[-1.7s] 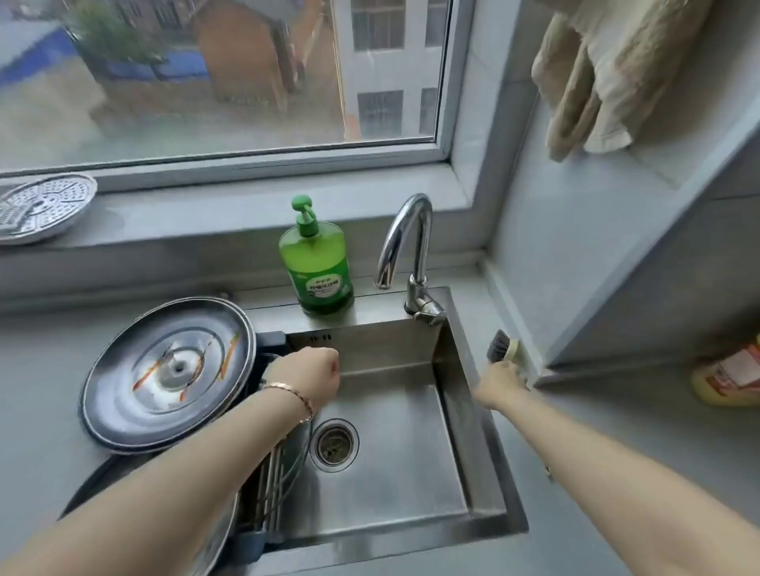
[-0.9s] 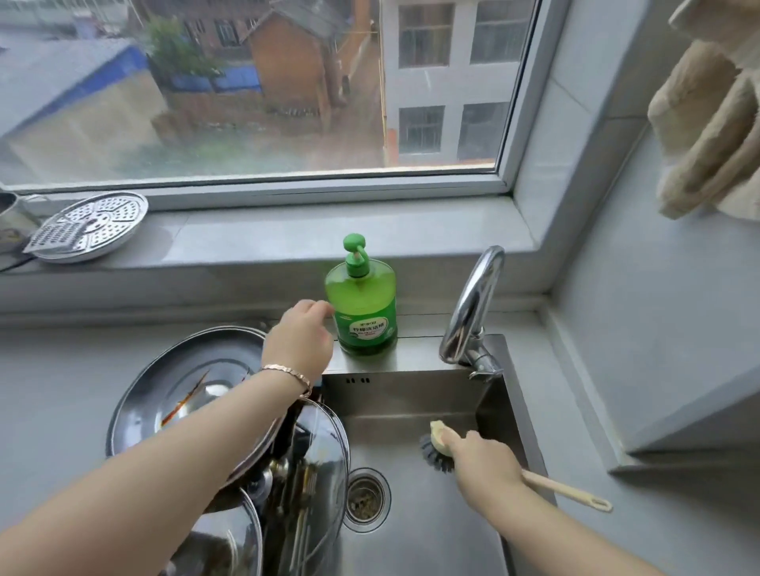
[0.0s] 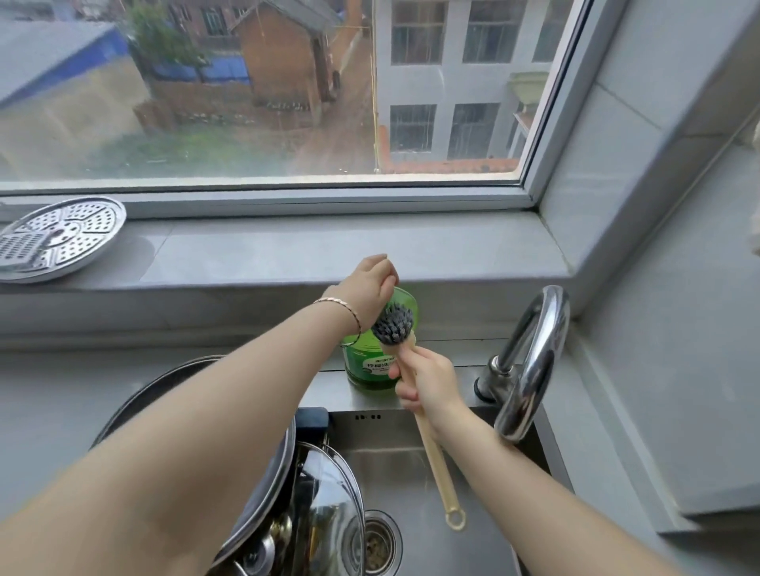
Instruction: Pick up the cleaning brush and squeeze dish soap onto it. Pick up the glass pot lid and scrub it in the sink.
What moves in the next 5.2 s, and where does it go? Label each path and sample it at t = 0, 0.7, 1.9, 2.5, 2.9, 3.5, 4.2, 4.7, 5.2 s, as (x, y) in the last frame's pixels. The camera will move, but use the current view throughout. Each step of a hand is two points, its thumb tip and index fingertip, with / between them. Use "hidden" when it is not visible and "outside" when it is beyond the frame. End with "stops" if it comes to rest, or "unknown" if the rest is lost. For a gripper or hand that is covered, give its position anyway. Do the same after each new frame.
wooden-handled dish brush: (422, 416) (440, 452) outside outside (579, 523) (567, 456) (540, 520) (550, 480) (519, 436)
glass pot lid with black knob: outside outside outside outside outside (391, 540) outside outside (374, 569)
left hand: (390, 276)/(394, 283) (396, 270)/(397, 235) outside (322, 572)/(292, 524) (317, 494)/(352, 538) (304, 437)/(334, 478) (274, 466)/(308, 506) (307, 456)/(332, 502) (305, 459)/(332, 498)
right hand: (395, 341)/(385, 354) (396, 372)/(396, 392) outside outside (528, 488)/(532, 497) (531, 433)/(512, 437) (480, 498)/(493, 520) (507, 448)/(518, 475) (482, 419)/(482, 430)

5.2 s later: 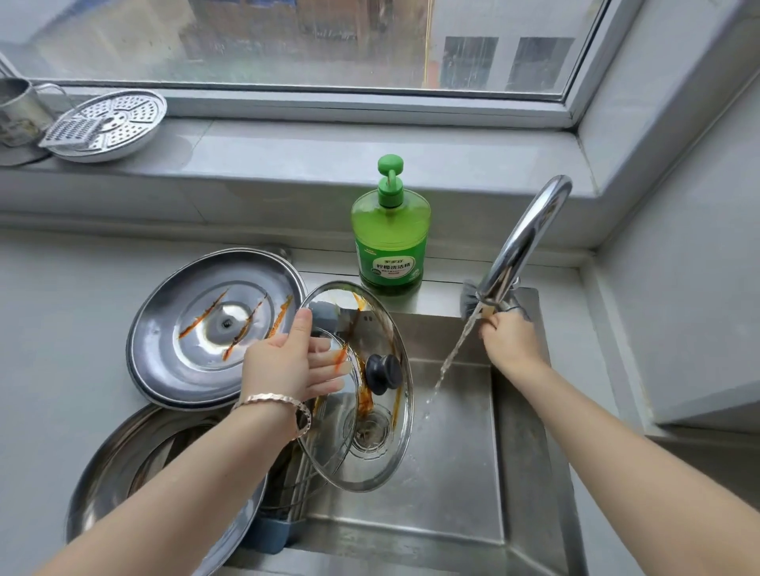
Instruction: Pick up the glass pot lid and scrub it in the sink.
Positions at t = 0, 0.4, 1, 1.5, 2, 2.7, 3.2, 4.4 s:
wooden-handled dish brush: (511, 338) (486, 468) (520, 464) (522, 484) (544, 538) (528, 554) (509, 527) (510, 464)
glass pot lid with black knob: (355, 385) (370, 410) (388, 436) (395, 452) (393, 427) (373, 406) (398, 448) (410, 491)
left hand: (308, 306)/(329, 343) (319, 335)/(348, 366) (361, 361)/(380, 397) (362, 377)/(382, 413) (335, 369)/(366, 399) (301, 352)/(343, 382) (337, 368)/(372, 410) (375, 383)/(393, 439)
right hand: (478, 320)/(477, 332) (430, 413)/(429, 368) (421, 386)/(428, 341) (438, 403)/(447, 360) (448, 430)/(450, 393) (411, 474)/(408, 425) (387, 446)/(382, 397) (393, 410)/(385, 362)

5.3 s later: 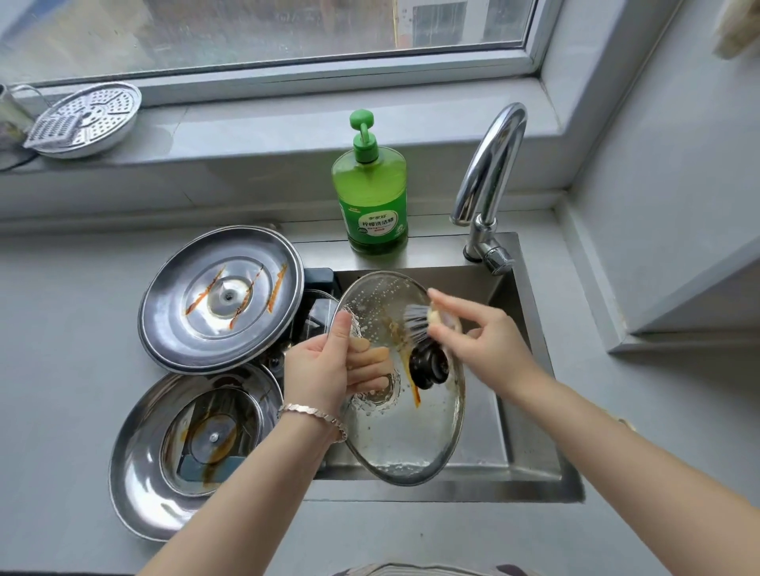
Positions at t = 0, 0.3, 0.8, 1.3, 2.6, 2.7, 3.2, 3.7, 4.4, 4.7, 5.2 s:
wooden-handled dish brush: (505, 362) (483, 411) (496, 370) (510, 374) (484, 343) (510, 338) (529, 351) (514, 394) (512, 383) (517, 376) (527, 406)
glass pot lid with black knob: (398, 378) (389, 342) (407, 356) (391, 365) (383, 368) (386, 369) (392, 369) (364, 333) (361, 338) (371, 346) (410, 330)
left hand: (352, 307)/(367, 344) (347, 299)/(370, 327) (351, 298)/(371, 331) (342, 301)/(371, 342) (379, 345)/(364, 347) (376, 343)/(360, 349) (363, 331)/(353, 343) (279, 283)/(322, 318) (310, 288)/(338, 324) (335, 294)/(355, 333) (419, 302)/(404, 346)
right hand: (428, 327)/(424, 289) (431, 321)/(442, 338) (425, 360)/(440, 342) (417, 315)/(428, 269) (409, 298)/(406, 278) (433, 295)/(438, 277) (455, 306)/(453, 286) (443, 344)/(441, 319) (423, 314)/(421, 296) (426, 321)/(424, 311) (481, 291)/(479, 315)

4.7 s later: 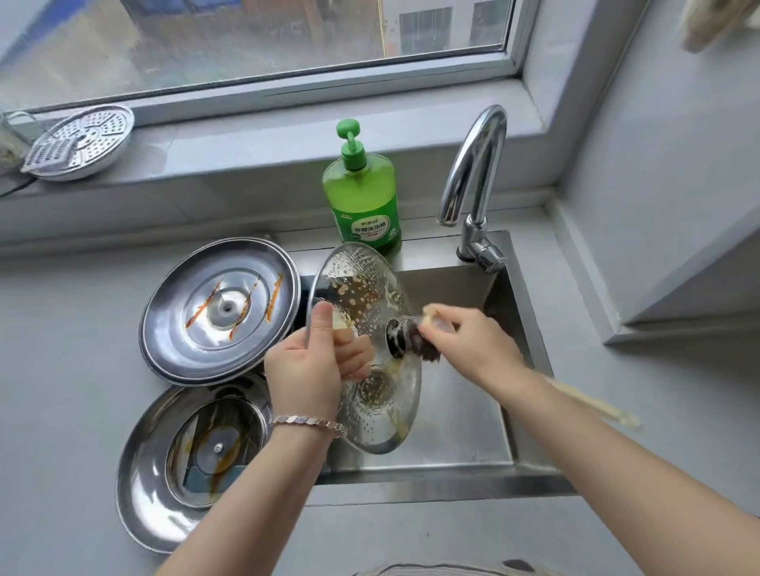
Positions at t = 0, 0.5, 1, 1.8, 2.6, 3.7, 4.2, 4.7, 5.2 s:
wooden-handled dish brush: (511, 371) (521, 399) (559, 409) (513, 401) (491, 378) (459, 376) (464, 420) (482, 409) (511, 391)
glass pot lid with black knob: (365, 347) (402, 330) (448, 348) (421, 369) (421, 373) (421, 382) (402, 368) (379, 336) (364, 323)
left hand: (327, 299)/(349, 335) (409, 302)/(398, 346) (495, 437)/(490, 349) (382, 424)/(376, 328) (386, 427)/(381, 331) (375, 433)/(393, 347) (366, 432)/(379, 336) (348, 404)/(345, 302) (341, 393)/(330, 295)
right hand: (419, 320)/(417, 311) (470, 288)/(471, 312) (521, 349)/(545, 340) (463, 370)/(453, 316) (429, 340)/(414, 314) (395, 338)/(378, 310) (404, 418)/(366, 391) (416, 382)/(391, 348) (447, 368)/(423, 337)

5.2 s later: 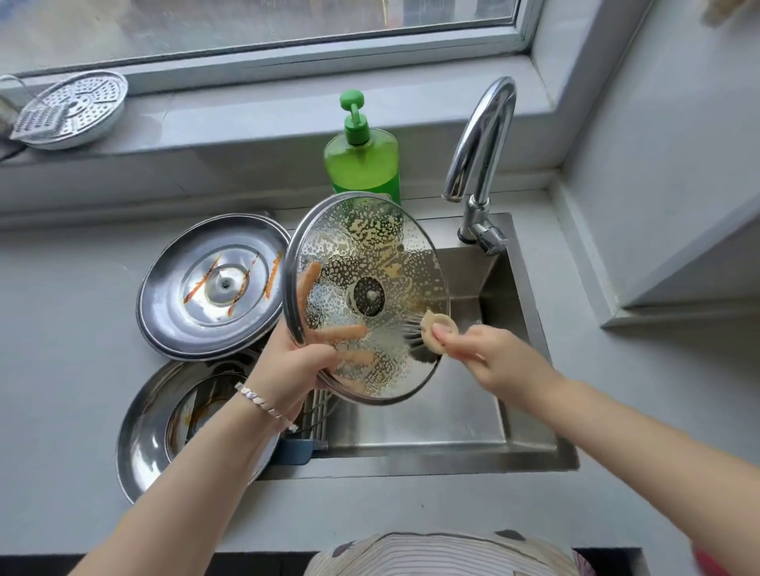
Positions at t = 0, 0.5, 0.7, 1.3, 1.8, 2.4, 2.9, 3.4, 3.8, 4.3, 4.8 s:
wooden-handled dish brush: (511, 368) (514, 390) (520, 361) (514, 362) (511, 415) (538, 304) (561, 316) (557, 338) (532, 295) (558, 289) (561, 310)
glass pot lid with black knob: (367, 298) (376, 319) (373, 317) (386, 338) (387, 338) (409, 349) (396, 351) (405, 339) (412, 367) (410, 350) (404, 332)
left hand: (343, 366)/(333, 269) (345, 383)/(341, 286) (342, 379)/(338, 283) (346, 392)/(344, 300) (355, 386)/(359, 294) (399, 327)/(395, 329) (391, 308)/(381, 321) (356, 306)/(364, 306) (408, 313)/(399, 312) (405, 306)/(393, 304) (374, 290)/(350, 295)
right hand: (448, 346)/(425, 315) (440, 387)/(409, 370) (464, 340)/(441, 313) (461, 331)/(439, 302) (450, 398)/(430, 372) (435, 284)/(428, 247) (466, 292)/(459, 272) (475, 305)/(495, 286) (412, 331)/(417, 293) (428, 319)/(439, 276) (470, 285)/(491, 264)

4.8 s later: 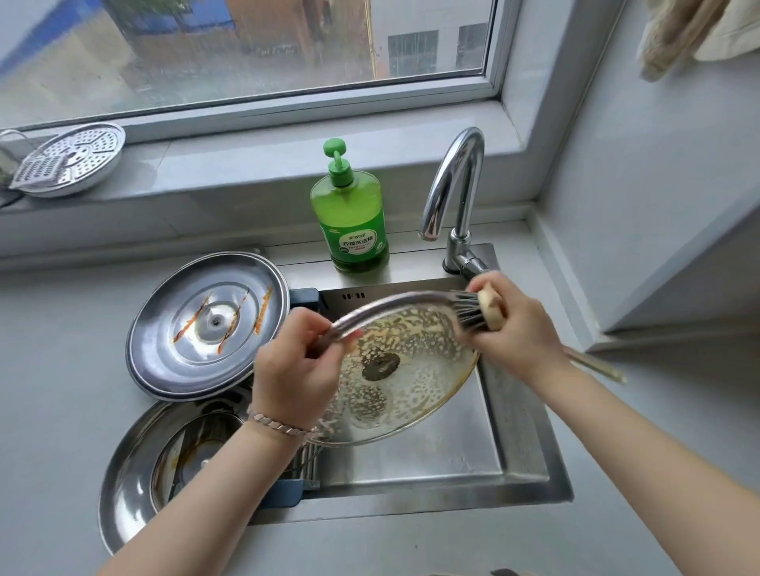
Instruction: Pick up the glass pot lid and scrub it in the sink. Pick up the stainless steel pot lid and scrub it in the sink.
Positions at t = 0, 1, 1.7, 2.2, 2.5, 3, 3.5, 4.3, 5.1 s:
wooden-handled dish brush: (534, 341) (465, 466) (528, 421) (517, 421) (497, 403) (375, 315) (368, 271) (371, 284) (418, 392)
glass pot lid with black knob: (386, 367) (360, 329) (429, 385) (430, 373) (425, 378) stops
left hand: (354, 328)/(330, 334) (302, 348)/(318, 353) (398, 367)/(398, 370) (418, 387)/(393, 389) (392, 343)/(391, 342) (315, 134)/(318, 116) (353, 145)/(353, 160) (352, 140)/(353, 127) (270, 460)/(279, 452)
right hand: (448, 319)/(467, 299) (425, 378)/(439, 373) (476, 346)/(487, 374) (467, 355)/(475, 377) (452, 324)/(451, 352) (373, 227)/(344, 252) (372, 181)/(351, 206) (365, 198)/(343, 224) (362, 342)/(383, 370)

